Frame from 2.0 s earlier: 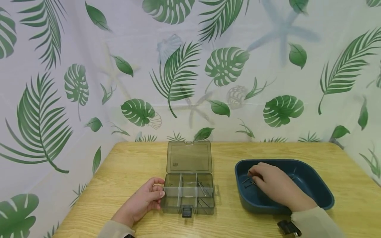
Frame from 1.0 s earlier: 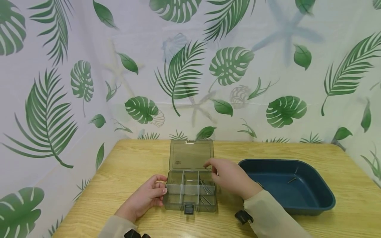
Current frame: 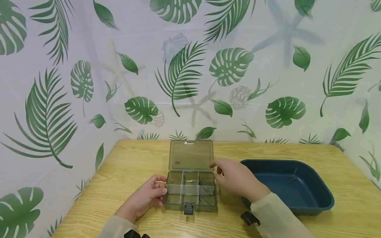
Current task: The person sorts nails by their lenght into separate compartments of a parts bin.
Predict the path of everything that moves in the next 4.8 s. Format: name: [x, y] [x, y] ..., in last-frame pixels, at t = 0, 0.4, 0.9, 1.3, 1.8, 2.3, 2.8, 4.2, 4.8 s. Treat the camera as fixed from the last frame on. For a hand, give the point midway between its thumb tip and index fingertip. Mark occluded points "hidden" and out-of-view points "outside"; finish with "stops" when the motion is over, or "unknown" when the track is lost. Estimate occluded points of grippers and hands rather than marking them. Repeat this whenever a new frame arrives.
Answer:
long steel nail: [291, 180] [291, 180] hidden hidden hidden [267, 187] [267, 187] [267, 187] [247, 179]
right hand: [216, 167] [238, 166] [275, 172] [274, 177] [264, 179] [264, 179] [265, 181] [267, 181] [247, 172]

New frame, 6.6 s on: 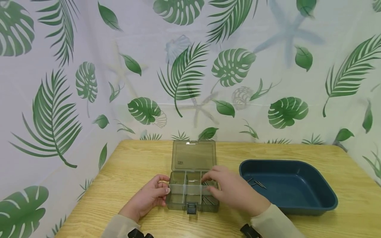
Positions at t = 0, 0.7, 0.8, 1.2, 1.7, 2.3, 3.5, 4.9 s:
long steel nail: [261, 184] [261, 184] [261, 184] [261, 184] [262, 187] [263, 188] [261, 177] [191, 193]
right hand: [209, 180] [244, 173] [249, 174] [258, 178] [260, 182] [262, 183] [258, 174] [196, 185]

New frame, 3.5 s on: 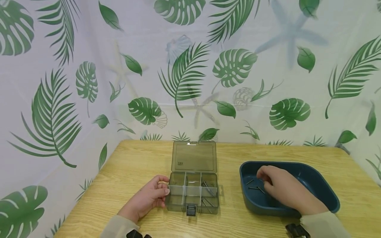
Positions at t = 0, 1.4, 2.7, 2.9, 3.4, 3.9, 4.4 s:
long steel nail: [261, 179] [191, 194] [208, 203] stops
right hand: [259, 175] [196, 187] [226, 174] [238, 173] [257, 178] [259, 182] [258, 185]

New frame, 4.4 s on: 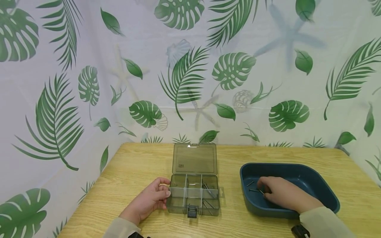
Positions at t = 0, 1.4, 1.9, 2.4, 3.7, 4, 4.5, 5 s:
medium steel nail: [262, 192] [258, 184] [240, 184] [218, 188] [192, 202] stops
right hand: [259, 186] [255, 179] [240, 178] [220, 182] [201, 184] [210, 181] [227, 177] [245, 176]

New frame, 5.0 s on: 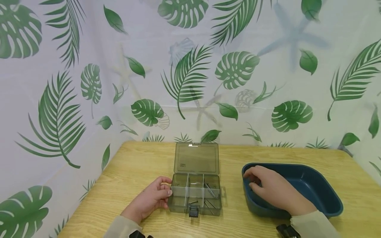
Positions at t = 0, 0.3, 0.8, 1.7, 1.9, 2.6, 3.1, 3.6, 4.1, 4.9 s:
short steel nail: [255, 191] [255, 191] [256, 191] [258, 193] [258, 193] [253, 182] [227, 180] [204, 180] [193, 179] [195, 185]
right hand: [247, 176] [252, 179] [252, 186] [257, 188] [257, 188] [251, 177] [230, 175] [208, 176] [198, 174] [224, 174]

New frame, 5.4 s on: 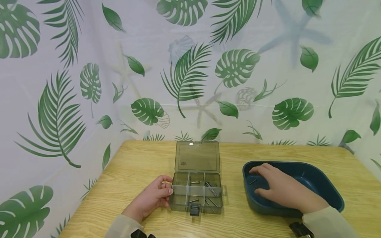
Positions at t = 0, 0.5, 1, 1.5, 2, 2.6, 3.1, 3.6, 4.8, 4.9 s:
short steel nail: [253, 182] [253, 182] [255, 184] [259, 192] [258, 185] [245, 175] [221, 174] [197, 178] [195, 182] [195, 182]
left hand: [181, 180] [181, 180] [181, 179] [181, 179] [181, 180] [181, 180] [181, 180] [181, 181] [182, 157] [184, 155]
right hand: [251, 177] [256, 187] [255, 188] [258, 188] [256, 181] [244, 171] [224, 170] [204, 172] [221, 152] [222, 152]

